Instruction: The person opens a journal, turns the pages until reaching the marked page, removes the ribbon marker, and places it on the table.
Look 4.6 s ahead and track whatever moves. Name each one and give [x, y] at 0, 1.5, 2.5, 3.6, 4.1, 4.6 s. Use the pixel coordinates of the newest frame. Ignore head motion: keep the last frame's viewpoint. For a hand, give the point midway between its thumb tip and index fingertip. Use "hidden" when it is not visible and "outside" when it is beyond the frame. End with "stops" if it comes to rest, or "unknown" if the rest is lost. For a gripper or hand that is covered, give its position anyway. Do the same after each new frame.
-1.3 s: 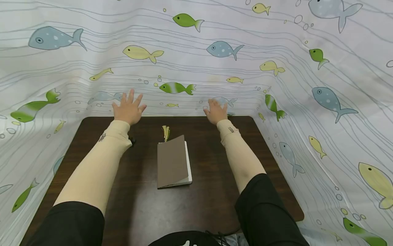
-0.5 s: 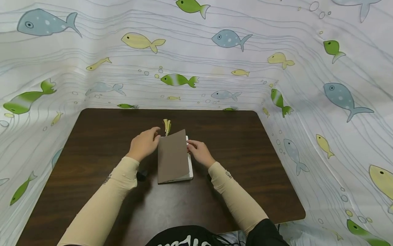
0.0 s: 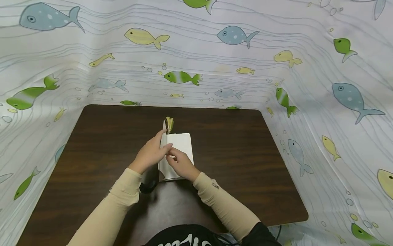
brown-covered journal: [174, 155] [162, 157] stops
left hand: [164, 137] [137, 153] [137, 152] [137, 154] stops
right hand: [161, 153] [183, 164] [170, 152] [166, 165] [181, 162] [183, 164]

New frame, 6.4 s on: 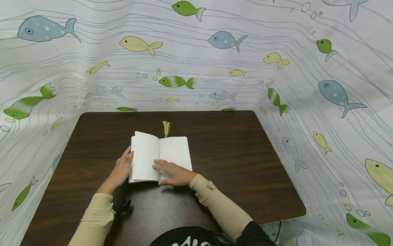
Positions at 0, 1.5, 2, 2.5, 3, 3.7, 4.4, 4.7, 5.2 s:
left hand: [128, 152] [133, 160] stops
right hand: [151, 176] [182, 164] [181, 164] [180, 165] [179, 158] [159, 158] [144, 177] [156, 162] [166, 159]

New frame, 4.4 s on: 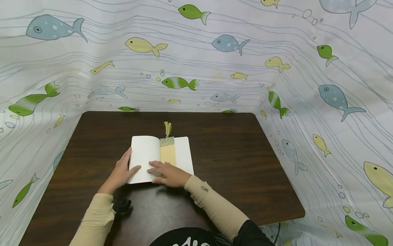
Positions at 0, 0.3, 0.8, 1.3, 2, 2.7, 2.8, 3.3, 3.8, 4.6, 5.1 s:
yellow bookmark with tassel: [168, 159] [168, 159] [168, 160] [167, 160] [183, 155] [231, 148] [236, 148] [253, 146] [256, 147] stops
right hand: [146, 176] [158, 161] [167, 159] [164, 159] [182, 153] [231, 147] [236, 147] [256, 147] [256, 149] [191, 156] [182, 170]

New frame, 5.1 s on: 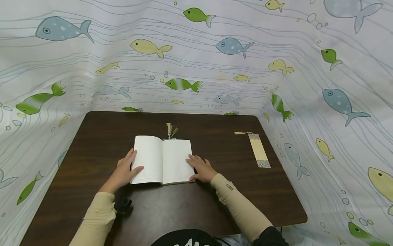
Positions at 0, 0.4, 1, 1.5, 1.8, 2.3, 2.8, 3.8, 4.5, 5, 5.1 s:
right hand: [184, 171] [184, 169] [181, 163] [180, 151] [161, 168] [157, 179] [173, 173] [184, 168] stops

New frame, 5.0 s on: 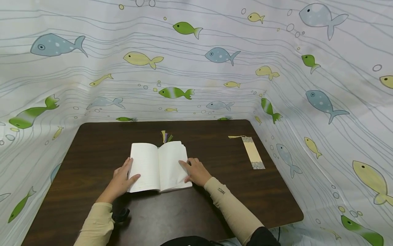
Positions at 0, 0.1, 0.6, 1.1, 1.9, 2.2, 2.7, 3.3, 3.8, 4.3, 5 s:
right hand: [178, 174] [177, 174] [176, 171] [167, 162] [153, 182] [163, 180] [178, 175] [181, 174] [180, 174] [179, 170] [179, 167]

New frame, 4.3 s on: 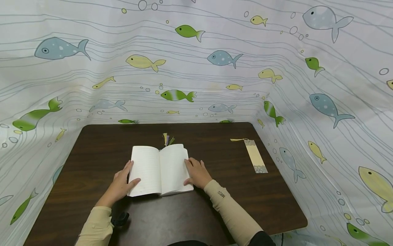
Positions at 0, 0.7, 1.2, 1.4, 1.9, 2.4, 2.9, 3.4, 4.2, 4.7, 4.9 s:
right hand: [180, 173] [181, 170] [179, 161] [179, 157] [160, 172] [150, 188] [161, 183] [177, 179] [182, 177] [180, 174] [179, 168]

